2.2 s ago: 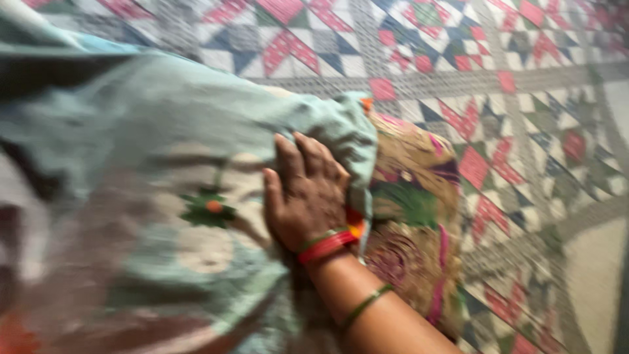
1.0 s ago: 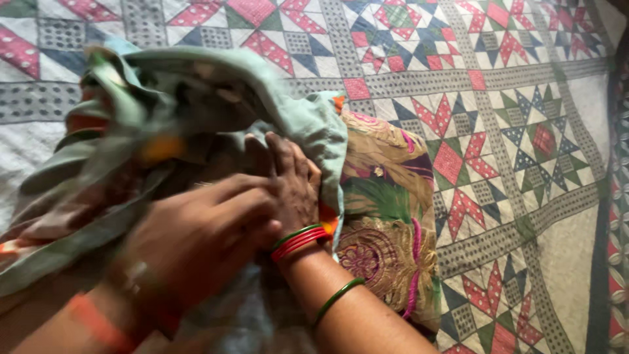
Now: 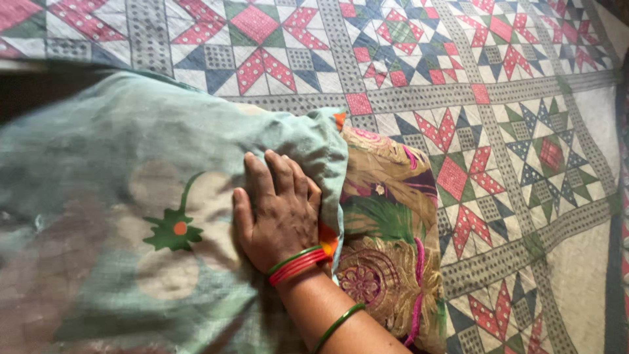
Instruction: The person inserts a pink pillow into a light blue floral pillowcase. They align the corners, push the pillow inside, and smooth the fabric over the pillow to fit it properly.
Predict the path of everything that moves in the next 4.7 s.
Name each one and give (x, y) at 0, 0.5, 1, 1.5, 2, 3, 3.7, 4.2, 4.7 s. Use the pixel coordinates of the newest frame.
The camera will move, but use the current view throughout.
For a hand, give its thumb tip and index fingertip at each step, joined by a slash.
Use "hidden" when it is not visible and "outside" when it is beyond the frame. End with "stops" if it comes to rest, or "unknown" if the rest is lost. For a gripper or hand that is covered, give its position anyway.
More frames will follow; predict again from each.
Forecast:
light blue floral pillowcase: (162, 216) (119, 214) (131, 223) (232, 167) (211, 141) (229, 221) (191, 211) (269, 232) (297, 123)
pink and gold embroidered pillow: (388, 236) (388, 236) (390, 251) (392, 247) (378, 233) (441, 229) (451, 226) (482, 239) (493, 251)
left hand: (175, 150)/(120, 102) (257, 189)/(231, 144) (269, 204)/(253, 159) (270, 213)/(256, 169) (265, 208)/(252, 165) (275, 135)/(254, 107) (225, 122)/(219, 110) (405, 198)/(402, 184) (383, 185)/(374, 174)
right hand: (239, 193)/(252, 154) (232, 192)/(245, 150) (349, 159)/(361, 136) (336, 168)/(354, 142) (328, 156)/(341, 127) (367, 183)/(377, 144) (380, 195)/(389, 157) (404, 235)/(409, 205) (402, 259)/(407, 231)

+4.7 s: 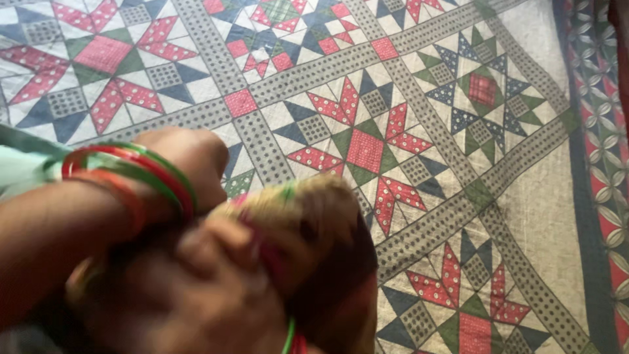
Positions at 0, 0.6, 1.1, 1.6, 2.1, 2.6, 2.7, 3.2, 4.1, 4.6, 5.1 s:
light blue floral pillowcase: (30, 167) (45, 253) (33, 273) outside outside outside outside outside outside (31, 314) (48, 319)
pink and gold embroidered pillow: (255, 275) (252, 273) (249, 270) (241, 281) (251, 288) (237, 288) (241, 289) (215, 333) (256, 294) (249, 281) (284, 253)
left hand: (217, 201)/(212, 190) (179, 308)/(122, 269) (174, 311)/(136, 269) (171, 313)/(136, 276) outside/(122, 342) outside outside outside (182, 319)/(135, 311) (166, 297)/(152, 302) (253, 297)/(241, 291)
right hand: (93, 326)/(72, 292) (199, 266)/(203, 207) (184, 313)/(186, 250) (186, 312)/(188, 253) outside outside outside outside (221, 288)/(228, 230) (205, 285)/(221, 222) (247, 258)/(237, 224)

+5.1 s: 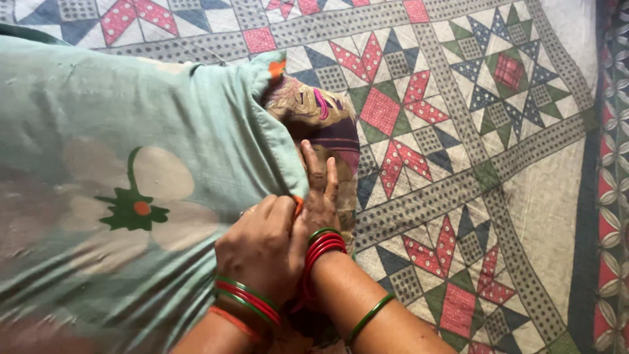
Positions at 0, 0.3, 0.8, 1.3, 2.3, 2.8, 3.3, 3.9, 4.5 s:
light blue floral pillowcase: (128, 197) (126, 192) (125, 181) (121, 172) (152, 204) (170, 157) (180, 196) (151, 225) (110, 254)
pink and gold embroidered pillow: (319, 197) (317, 202) (311, 210) (316, 208) (308, 208) (323, 223) (330, 210) (319, 214) (327, 224)
left hand: (300, 217)/(287, 213) (273, 144)/(248, 136) (258, 129)/(240, 98) (272, 122)/(235, 93) (239, 85)/(225, 69) (303, 102)/(299, 83) (273, 277)/(243, 224) (265, 306)/(238, 257) (271, 351)/(237, 311)
right hand: (284, 197)/(280, 162) (278, 202)/(280, 163) (280, 125)/(290, 90) (281, 103)/(306, 105) (281, 139)/(302, 115) (281, 165)/(305, 119) (276, 250)/(294, 192) (271, 307)/(279, 255) (291, 345)/(279, 295)

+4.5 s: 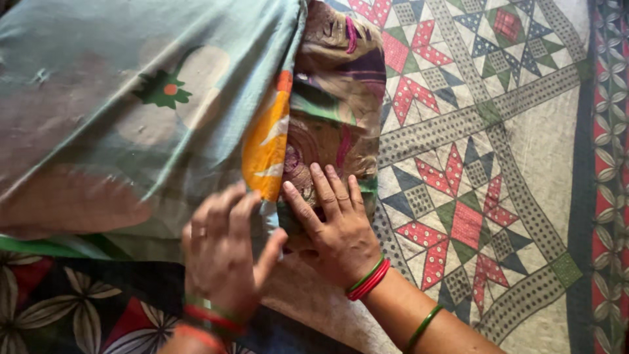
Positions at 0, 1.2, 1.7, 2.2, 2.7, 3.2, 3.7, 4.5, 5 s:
light blue floral pillowcase: (138, 123) (154, 129) (169, 131) (192, 128) (217, 123) (142, 101) (103, 104) (145, 103) (139, 101)
pink and gold embroidered pillow: (332, 128) (334, 122) (346, 118) (353, 116) (360, 116) (337, 121) (336, 115) (344, 129) (346, 113)
left hand: (280, 235)/(250, 194) (274, 237)/(249, 231) (303, 225)/(255, 209) (335, 202)/(313, 203) (283, 155)/(277, 102) (252, 175)/(240, 121) (209, 94)/(209, 45) (161, 27)/outside (144, 51)/outside
right hand: (296, 244)/(287, 185) (312, 184)/(313, 123) (311, 237)/(306, 188) (303, 195)/(312, 150) (338, 172)/(329, 145) (225, 110)/(239, 65) (262, 69)/(287, 32) (247, 68)/(285, 25) (251, 89)/(286, 17)

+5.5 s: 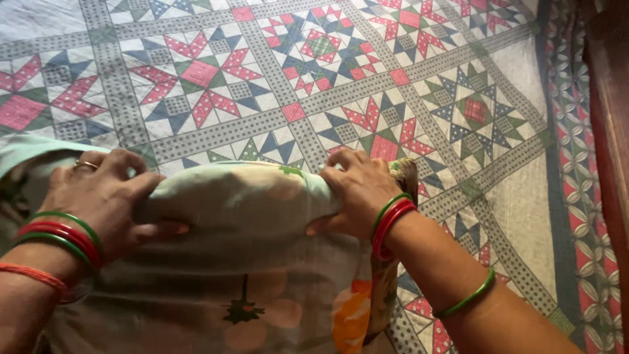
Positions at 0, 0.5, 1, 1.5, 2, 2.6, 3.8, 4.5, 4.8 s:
light blue floral pillowcase: (216, 261) (222, 263) (189, 204) (120, 229) (145, 260) (163, 242) (172, 259) (194, 276) (193, 282)
pink and gold embroidered pillow: (388, 241) (387, 245) (390, 175) (337, 197) (320, 226) (298, 219) (305, 229) (304, 236) (305, 237)
left hand: (180, 231)/(155, 177) (187, 255)/(160, 198) (131, 171)/(130, 142) (138, 262)/(146, 250) outside/(179, 340) (263, 231)/(250, 197) (296, 284)/(263, 267) (281, 306)/(268, 310) (280, 308)/(268, 315)
right hand: (309, 234)/(319, 173) (321, 248)/(324, 195) (318, 193)/(319, 141) (306, 246)/(293, 234) (303, 334)/(295, 315) (279, 219)/(284, 187) (284, 230)/(291, 199) (306, 319)/(304, 277) (303, 309)/(310, 293)

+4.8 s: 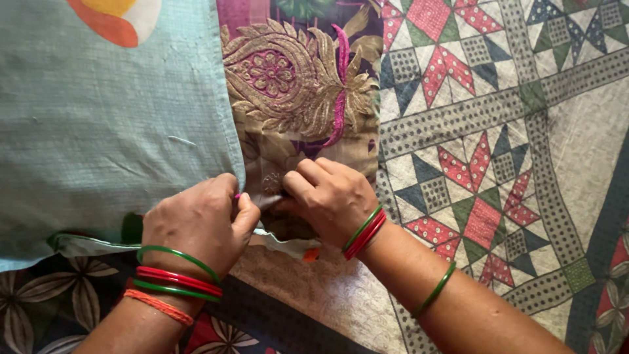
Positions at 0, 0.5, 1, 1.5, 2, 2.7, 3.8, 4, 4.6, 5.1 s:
light blue floral pillowcase: (113, 128) (119, 125) (141, 122) (103, 93) (98, 41) (42, 37) (116, 47) (116, 48) (144, 49) (144, 45)
pink and gold embroidered pillow: (303, 103) (301, 104) (323, 93) (319, 90) (304, 65) (291, 80) (330, 112) (324, 107) (323, 111) (323, 89)
left hand: (247, 198)/(228, 203) (251, 214)/(223, 222) (293, 233)/(277, 234) (266, 42)/outside (246, 38)/(222, 2) (230, 10)/outside outside outside outside outside
right hand: (280, 206)/(295, 187) (278, 200)/(290, 184) (282, 195)/(280, 180) (289, 53)/(305, 1) (278, 56)/(289, 3) (257, 19)/outside outside outside outside outside

